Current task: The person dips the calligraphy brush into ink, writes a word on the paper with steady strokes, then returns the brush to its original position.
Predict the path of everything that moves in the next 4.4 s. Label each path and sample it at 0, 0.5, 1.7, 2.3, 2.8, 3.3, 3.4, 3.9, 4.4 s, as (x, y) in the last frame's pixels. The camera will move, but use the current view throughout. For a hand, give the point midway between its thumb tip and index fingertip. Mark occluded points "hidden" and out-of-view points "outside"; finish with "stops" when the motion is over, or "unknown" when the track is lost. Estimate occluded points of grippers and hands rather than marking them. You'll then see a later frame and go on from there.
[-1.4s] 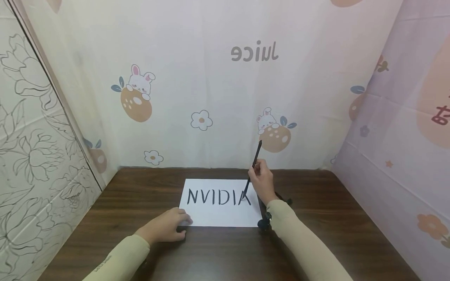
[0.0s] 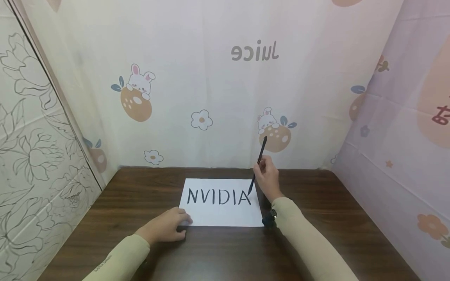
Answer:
black calligraphy brush: (257, 165) (259, 169) (286, 174) (290, 184) (286, 191) (284, 193) stops
right hand: (264, 163) (266, 164) (292, 168) (296, 175) (290, 181) (287, 186) (287, 187) stops

